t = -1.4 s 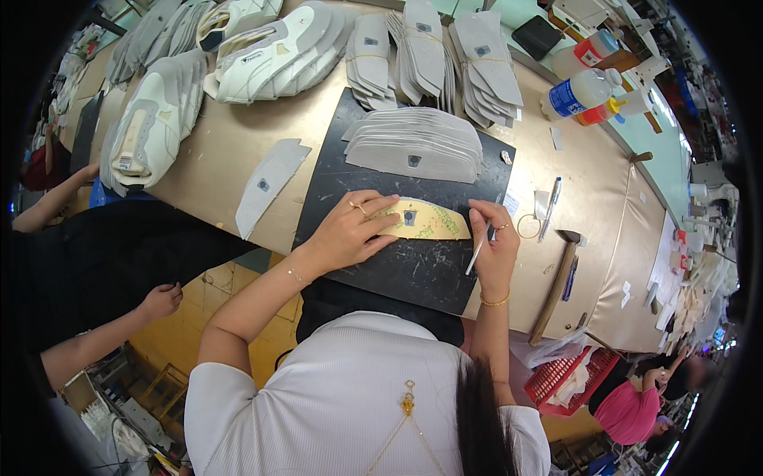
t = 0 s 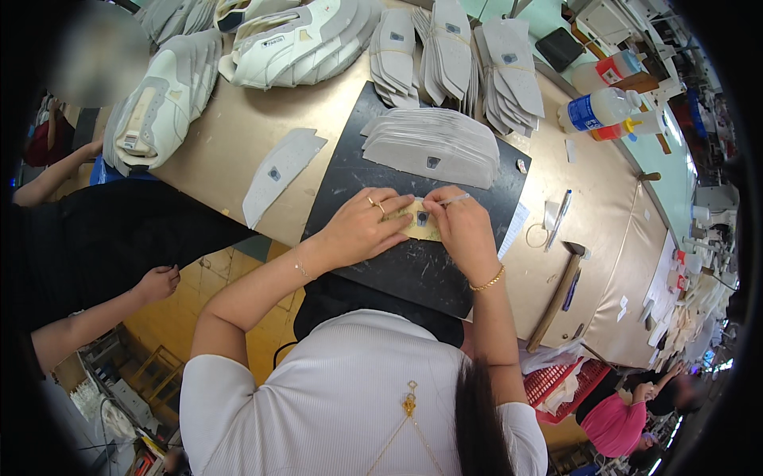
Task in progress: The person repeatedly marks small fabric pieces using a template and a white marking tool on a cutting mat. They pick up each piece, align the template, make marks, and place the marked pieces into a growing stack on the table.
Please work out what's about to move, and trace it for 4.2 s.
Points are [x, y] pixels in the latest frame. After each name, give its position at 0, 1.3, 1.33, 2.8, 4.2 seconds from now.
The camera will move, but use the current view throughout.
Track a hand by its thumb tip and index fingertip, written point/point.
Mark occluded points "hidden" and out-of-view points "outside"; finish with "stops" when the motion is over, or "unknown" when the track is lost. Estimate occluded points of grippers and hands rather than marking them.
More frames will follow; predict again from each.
yellow template with cut-out: [427, 228] [423, 219] [421, 218] [425, 211] [289, 155]
white marking pen: [453, 200] [434, 192] [431, 191] [437, 178] [538, 220]
grey fabric piece with logo: [422, 218] [424, 215] [422, 214] hidden [294, 168]
left hand: [401, 238]/[408, 218] [410, 230]/[415, 210] [410, 230]/[414, 210] [414, 225]/[415, 207] [286, 189]/[269, 174]
right hand: [426, 202]/[432, 203] [423, 197]/[431, 199] [422, 196]/[431, 198] [420, 190]/[438, 192] [494, 204]/[495, 215]

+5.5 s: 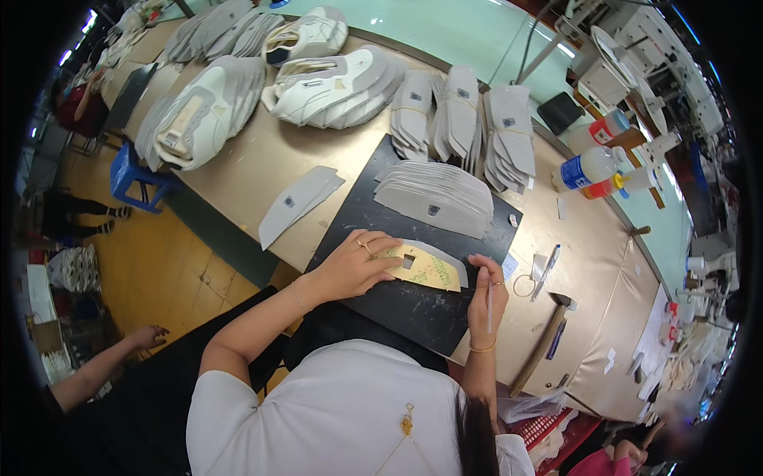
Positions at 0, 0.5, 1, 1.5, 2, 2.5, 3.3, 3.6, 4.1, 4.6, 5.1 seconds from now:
yellow template with cut-out: [423, 268] [429, 264] [430, 264] [423, 266] [421, 266] [416, 268] [302, 196] [318, 199] [412, 276] [419, 299] [435, 273]
white marking pen: [490, 306] [483, 307] [482, 305] [457, 242] [443, 239] [435, 245] [465, 256] [466, 256] [466, 266] [477, 294] [488, 300]
grey fabric piece with logo: [429, 251] [420, 253] [416, 252] [415, 252] [415, 253] [415, 258] [289, 200] stops
grey fabric piece with logo: [433, 212] [433, 212] [433, 212] [433, 212] [433, 212] [433, 212] [433, 212] [433, 211] [433, 212] [421, 265] [421, 267]
left hand: [389, 279]/[397, 261] [399, 277]/[408, 258] [398, 277]/[408, 257] [399, 274]/[409, 258] [401, 272]/[409, 257] [401, 272]/[409, 256] [291, 225]/[278, 210] [305, 231]/[292, 213] [383, 291]/[383, 280] [385, 305]/[388, 293] [402, 286]/[410, 268]
right hand: [483, 267]/[474, 259] [476, 268]/[470, 259] [473, 265]/[467, 256] [427, 241]/[431, 242] [422, 240]/[428, 239] [418, 242]/[427, 246] [461, 226]/[476, 204] [463, 228]/[475, 208] [467, 234]/[474, 217] [461, 266]/[463, 259] [479, 263]/[483, 253]

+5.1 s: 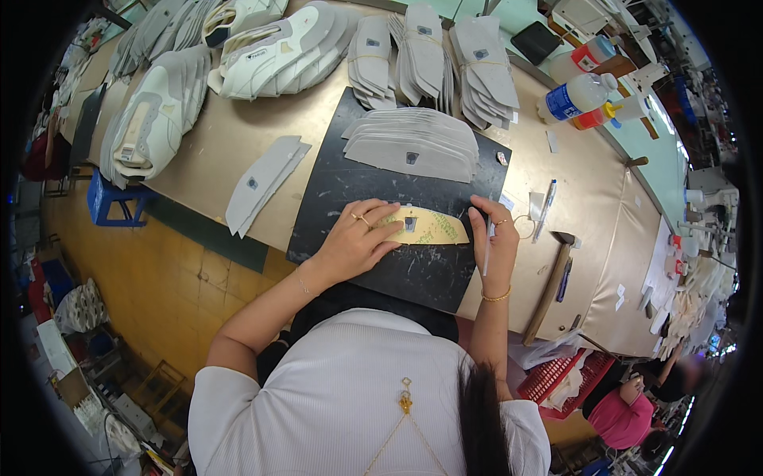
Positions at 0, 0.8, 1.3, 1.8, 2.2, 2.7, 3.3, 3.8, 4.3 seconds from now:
yellow template with cut-out: [427, 226] [423, 225] [412, 232] [411, 233] [421, 227] [277, 178] [410, 244] [426, 233] [420, 229]
white marking pen: [488, 248] [482, 247] [444, 201] [433, 203] [476, 189] [456, 199] [510, 224] [474, 242] [461, 249]
grey fabric piece with logo: [410, 224] [408, 222] [408, 222] [409, 223] [406, 225] [261, 186] stops
grey fabric piece with logo: [411, 158] [411, 158] [411, 158] [411, 158] [411, 158] [410, 161] [395, 213] [417, 214] [407, 227]
left hand: [394, 246]/[398, 226] [391, 245]/[396, 226] [392, 243]/[399, 225] [394, 243]/[398, 224] [393, 248]/[391, 233] [273, 210]/[259, 201] [379, 265]/[372, 256] [397, 250]/[399, 236] [397, 250]/[397, 233]
right hand: [472, 210]/[474, 198] [461, 207]/[457, 195] [412, 201]/[417, 201] [409, 200]/[414, 202] [459, 173]/[465, 158] [453, 178]/[459, 163] [491, 205]/[492, 203] [464, 208]/[464, 209] [451, 215]/[451, 212]

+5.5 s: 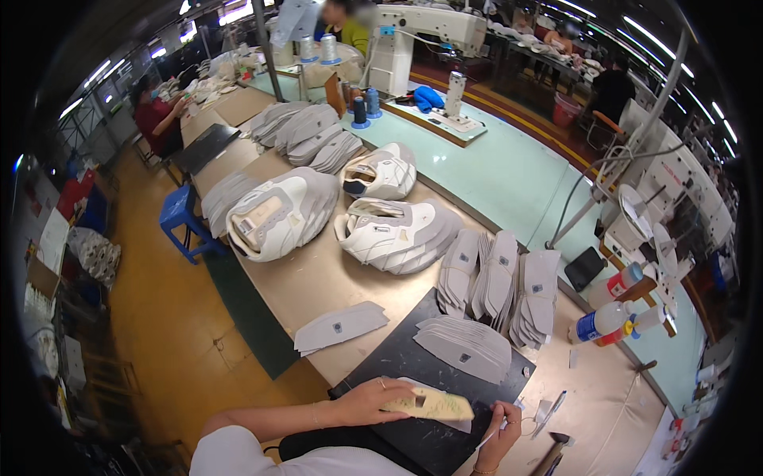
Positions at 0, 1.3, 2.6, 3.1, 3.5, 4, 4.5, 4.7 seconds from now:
yellow template with cut-out: [432, 405] [440, 403] [441, 403] [431, 405] [430, 403] [435, 404] [436, 401] [448, 404]
white marking pen: [490, 436] [474, 432] [488, 406] [465, 392] [455, 391] [456, 392] [463, 389] [497, 402]
grey fabric piece with logo: [444, 415] [430, 396] [434, 396] stops
left hand: [405, 416]/[415, 396] [407, 405]/[421, 394] [413, 405]/[426, 393] [413, 405]/[427, 392] [416, 406]/[426, 392] [418, 407]/[428, 392] stops
right hand: [500, 406]/[496, 407] [474, 410]/[476, 408] [464, 391]/[457, 388] [444, 383]/[446, 387] [440, 386]/[443, 389] [443, 384]/[446, 388] [447, 383]/[449, 386] [495, 379]/[492, 374]

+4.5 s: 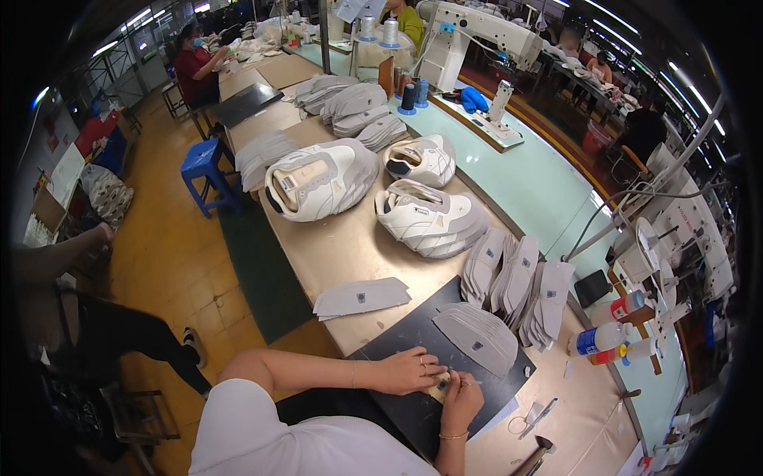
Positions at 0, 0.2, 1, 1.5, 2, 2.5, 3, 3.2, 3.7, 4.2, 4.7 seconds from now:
yellow template with cut-out: [439, 389] [450, 393] [390, 305] [431, 379] [452, 391] [451, 388] [449, 387] [442, 389] [440, 388] [448, 387] [442, 378]
white marking pen: [467, 381] [498, 398] [492, 379] [491, 414] [489, 418] [484, 417] [489, 403] [478, 384] [469, 377] [478, 380] [486, 377]
grey fabric piece with logo: [442, 384] [443, 384] [378, 302] [362, 290] stops
grey fabric piece with logo: [476, 345] [476, 345] [475, 346] [459, 385] [441, 385] [440, 382] [441, 381] [442, 382] [443, 382] [442, 381] [432, 373]
left hand: [426, 391]/[437, 380] [426, 393]/[438, 380] [365, 318]/[367, 300] [398, 386]/[409, 371] [423, 396]/[434, 383] [422, 393]/[434, 380] [423, 392]/[434, 380] [425, 393]/[435, 380] [426, 391]/[435, 379] [426, 394]/[435, 380] [414, 385]/[422, 370]
right hand: [454, 373]/[453, 376] [500, 374]/[496, 370] [492, 365]/[500, 361] [495, 389]/[497, 385] [499, 396]/[499, 389] [495, 394]/[495, 387] [476, 379]/[474, 373] [458, 371]/[457, 375] [452, 368]/[453, 371] [467, 368]/[465, 370] [490, 367]/[507, 351]

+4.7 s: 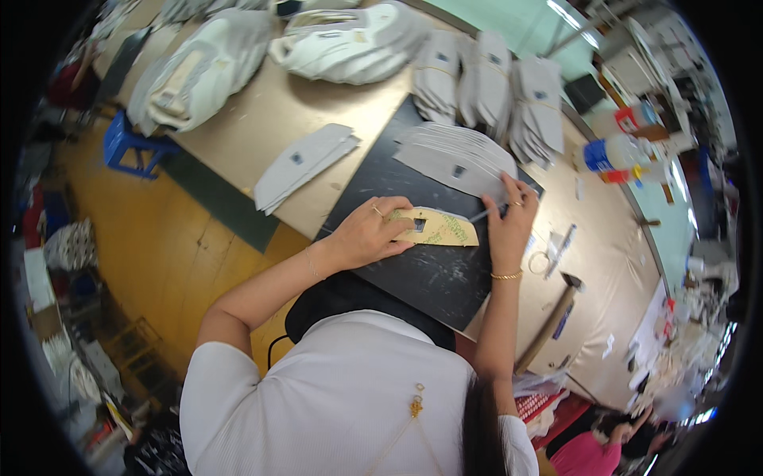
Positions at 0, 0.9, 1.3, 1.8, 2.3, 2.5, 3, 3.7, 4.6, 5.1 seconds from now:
yellow template with cut-out: [434, 227] [439, 263] [447, 233] [449, 233] [445, 234] [441, 236] [437, 237] [448, 233] [433, 258] [449, 228]
white marking pen: [486, 212] [497, 267] [507, 270] [502, 268] [495, 242] [481, 224] [466, 213] [496, 207] [487, 248] [514, 258]
grey fabric piece with logo: [420, 225] [301, 161] [301, 161] [301, 161] [301, 161] [301, 161] [301, 161] [301, 161] hidden hidden
grey fabric piece with logo: [458, 173] [435, 227] [437, 226] [439, 226] [438, 226] [439, 227] [439, 227] [438, 227] [309, 160] [309, 160]
grey fabric piece with logo: hidden [465, 172] [465, 172] [465, 172] [465, 172] [465, 172] [465, 172] [465, 172] [438, 224] [435, 223]
left hand: [404, 245]/[407, 226] [409, 273]/[417, 257] [418, 247]/[425, 228] [422, 247]/[427, 228] [422, 246]/[426, 229] [423, 245]/[428, 229] [424, 245]/[428, 229] [424, 246]/[427, 229] [402, 271]/[400, 257] [420, 243]/[424, 225]
right hand: [488, 198]/[503, 175] [494, 236]/[494, 228] [507, 234]/[507, 226] [500, 233]/[499, 225] [469, 216]/[467, 205] [454, 208]/[452, 213] [440, 206]/[445, 209] [490, 192]/[493, 179] [481, 226]/[482, 217] [518, 224]/[513, 216]

